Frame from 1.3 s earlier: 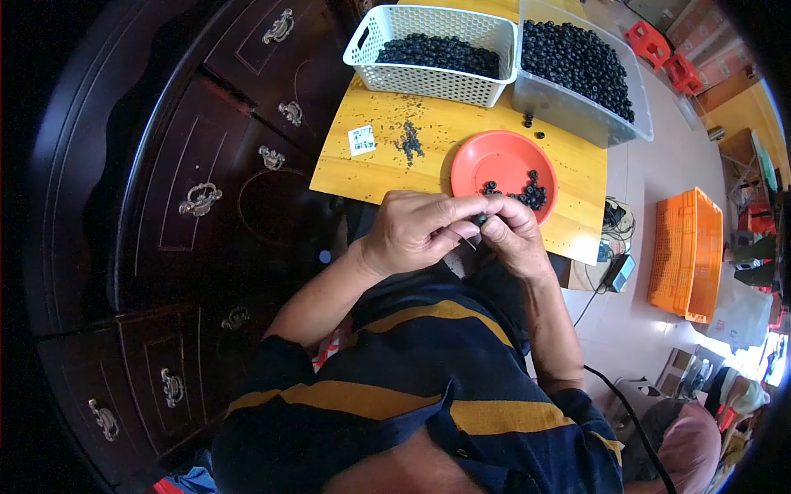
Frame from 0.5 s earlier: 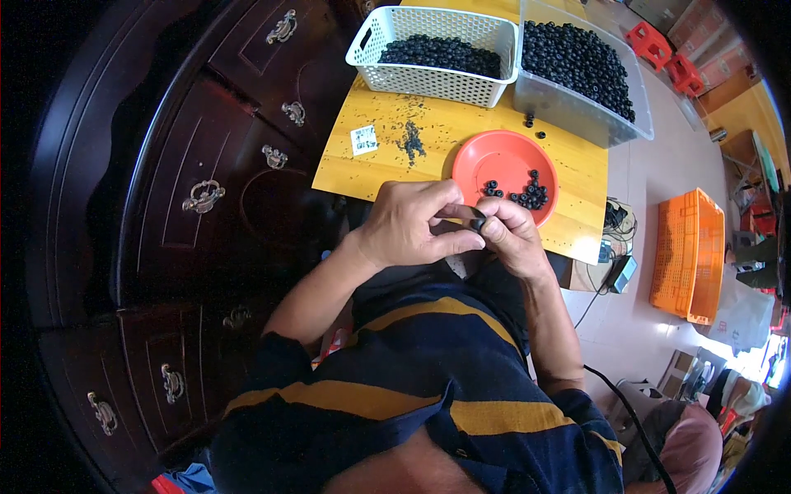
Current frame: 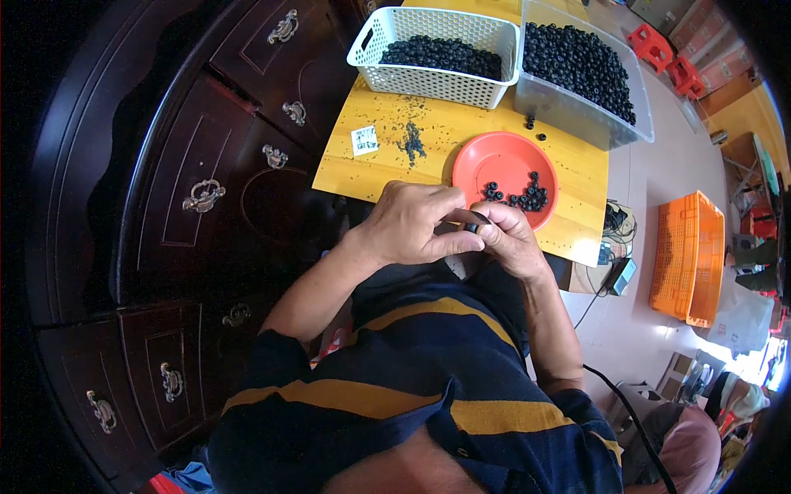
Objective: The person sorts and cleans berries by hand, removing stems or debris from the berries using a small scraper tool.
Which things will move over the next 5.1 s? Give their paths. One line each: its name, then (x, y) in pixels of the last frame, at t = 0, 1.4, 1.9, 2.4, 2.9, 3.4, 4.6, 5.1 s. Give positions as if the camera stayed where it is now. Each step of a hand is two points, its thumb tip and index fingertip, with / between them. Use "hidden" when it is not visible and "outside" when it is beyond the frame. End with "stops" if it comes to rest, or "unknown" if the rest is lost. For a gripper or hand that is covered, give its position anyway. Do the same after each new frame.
small scraper knife with teal handle: (472, 216) (474, 204) (459, 67) (486, 207) (470, 205) (438, 203) (458, 221) (455, 216)
black berry: (471, 228) (480, 213) hidden hidden hidden hidden hidden hidden
black berry: hidden hidden hidden hidden (476, 219) (456, 223) stops
left hand: (481, 246)/(450, 215) (487, 225)/(472, 206) (460, 92)/(451, 65) (481, 219)/(493, 197) (464, 222)/(465, 204) (450, 224)/(450, 216) (465, 237)/(440, 221) (466, 240)/(436, 222)
right hand: (480, 225)/(464, 230) (493, 209)/(478, 209) (505, 193)/(484, 199) (511, 187)/(477, 180) (491, 200)/(476, 206) (468, 213)/(454, 222) (474, 223)/(464, 230) (471, 220)/(459, 226)

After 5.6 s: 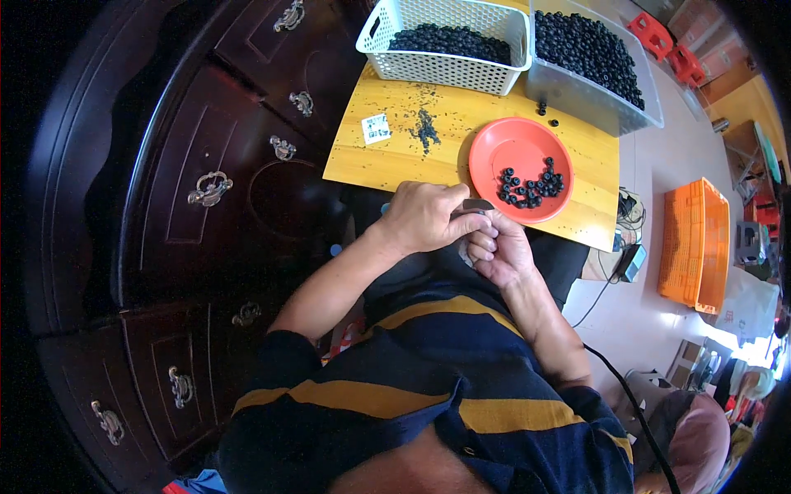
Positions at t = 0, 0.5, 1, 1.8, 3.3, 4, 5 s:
small scraper knife with teal handle: (475, 204) (476, 194) (452, 63) (483, 215) (489, 225) (492, 222) (496, 225)
left hand: (485, 222)/(456, 207) (483, 216)/(473, 194) (465, 96)/(444, 81) (479, 229)/(485, 206) (492, 250)/(469, 225) (497, 248)/(483, 214) (501, 244)/(481, 221)
right hand: (491, 204)/(484, 211) (494, 196)/(484, 209) (488, 203)/(462, 205) (507, 192)/(470, 187) (497, 224)/(485, 229) (499, 222)/(490, 230) (507, 216)/(500, 226)

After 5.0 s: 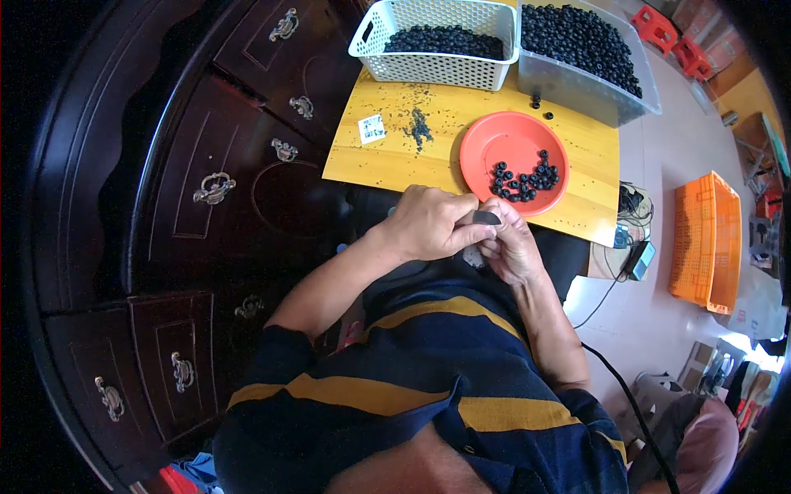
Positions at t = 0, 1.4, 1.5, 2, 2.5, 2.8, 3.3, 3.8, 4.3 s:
small scraper knife with teal handle: (484, 217) (510, 224) (507, 226) (490, 206) (469, 186) (489, 204) (490, 206) (493, 207) (466, 179)
black berry: hidden hidden hidden hidden (494, 212) (491, 215) (494, 214) (498, 204) (503, 194)
left hand: (489, 237)/(470, 214) (502, 241)/(509, 216) (500, 238)/(507, 214) (479, 219)/(488, 199) (479, 209)/(476, 198) (491, 229)/(483, 200) (495, 224)/(471, 204) (497, 221)/(471, 206) (481, 202)/(463, 189)
right hand: (495, 208)/(490, 219) (544, 187)/(496, 172) (538, 187)/(492, 175) (497, 210)/(489, 217) (509, 203)/(492, 211) (504, 207)/(487, 203) (500, 206)/(484, 201) (508, 197)/(494, 203) (517, 185)/(498, 194)

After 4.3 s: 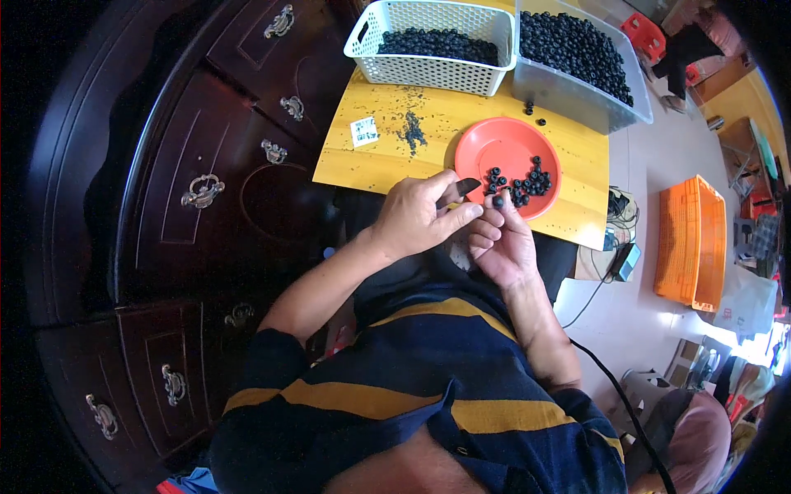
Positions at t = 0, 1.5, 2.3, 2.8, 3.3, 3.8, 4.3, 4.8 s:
small scraper knife with teal handle: (463, 186) (411, 208) (431, 214) (423, 216) (429, 215) (430, 215) (429, 215) (431, 206)
handful of black berries: (497, 182) (497, 182) hidden hidden hidden hidden (512, 184) (478, 233)
left hand: (478, 210)/(460, 197) (426, 224)/(416, 225) (444, 232)/(432, 233) (440, 235)/(429, 241) (444, 233)/(433, 238) (443, 233)/(435, 236) (442, 235)/(434, 237) (454, 220)/(455, 210)
right hand: (512, 193)/(494, 202) (442, 31)/(440, 34) (472, 201)/(482, 174) (461, 204)/(473, 182) (460, 215)/(471, 200) (465, 206)/(478, 204) (517, 156)/(495, 169) (480, 202)/(459, 209)

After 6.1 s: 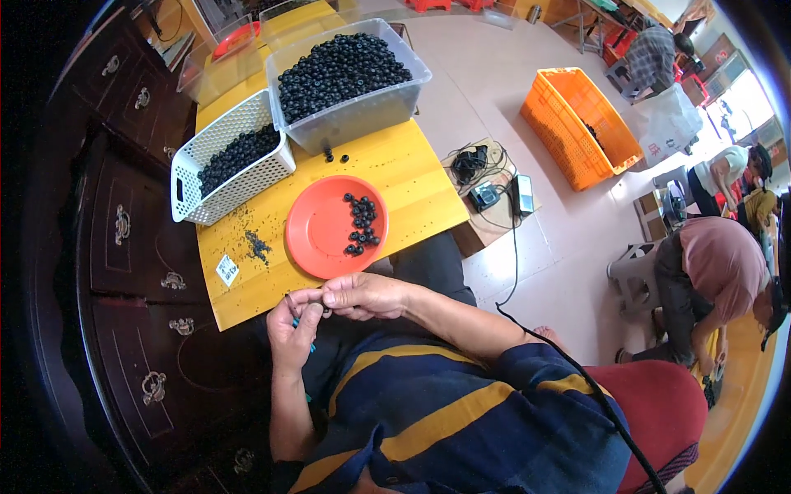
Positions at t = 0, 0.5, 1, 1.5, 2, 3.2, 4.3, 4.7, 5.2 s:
small scraper knife with teal handle: (292, 308) (307, 316) (309, 315) (311, 299) (330, 279) (338, 283) (321, 262) (352, 282) (316, 280)
black berry: hidden (322, 291) (324, 288) (338, 282) (341, 285) hidden hidden hidden hidden
left hand: (321, 305)/(318, 294) (323, 294)/(315, 290) (326, 292)/(318, 290) (335, 292)/(319, 285) (347, 293)/(325, 285) (344, 290)/(326, 285) (331, 277)/(320, 257) (354, 297)/(346, 272) (337, 286)/(324, 269)
right hand: (325, 293)/(326, 310) (324, 276)/(328, 294) (330, 272)/(338, 292) (344, 268)/(349, 283) (346, 268)/(346, 286) (340, 275)/(339, 286) (361, 243)/(332, 251) (349, 251)/(323, 260) (349, 264)/(337, 275)

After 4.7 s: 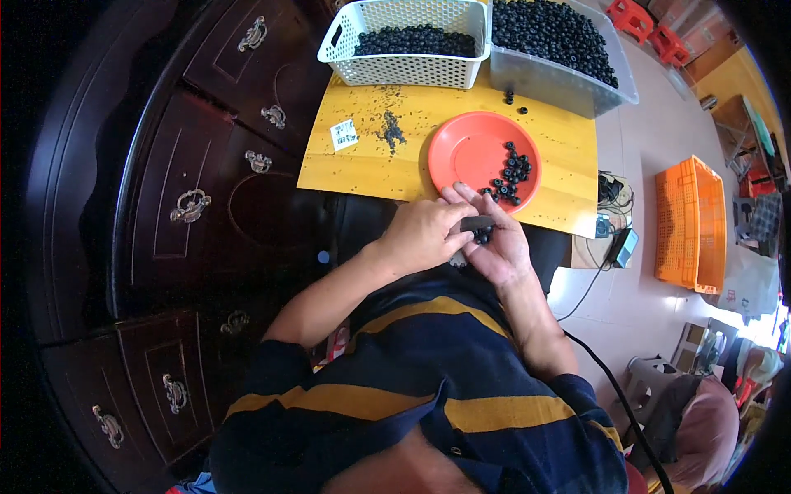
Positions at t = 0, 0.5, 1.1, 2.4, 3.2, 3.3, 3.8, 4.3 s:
small scraper knife with teal handle: (475, 224) (449, 201) (456, 226) (463, 224) (469, 223) (468, 222) (435, 191) (453, 183)
handful of black berries: (482, 236) (482, 238) hidden hidden hidden hidden (471, 249) (477, 243)
left hand: (467, 238)/(475, 211) (464, 219)/(464, 195) (466, 225)/(472, 205) (471, 240)/(446, 221) (474, 237)/(447, 221) (474, 237)/(449, 220) (428, 209)/(415, 193) (448, 205)/(452, 170)
right hand: (490, 195)/(459, 186) (483, 206)/(466, 208) (479, 210)/(466, 215) (476, 218)/(469, 221) (478, 217)/(473, 226) (477, 217)/(472, 225) (465, 217)/(450, 226) (489, 204)/(457, 201)

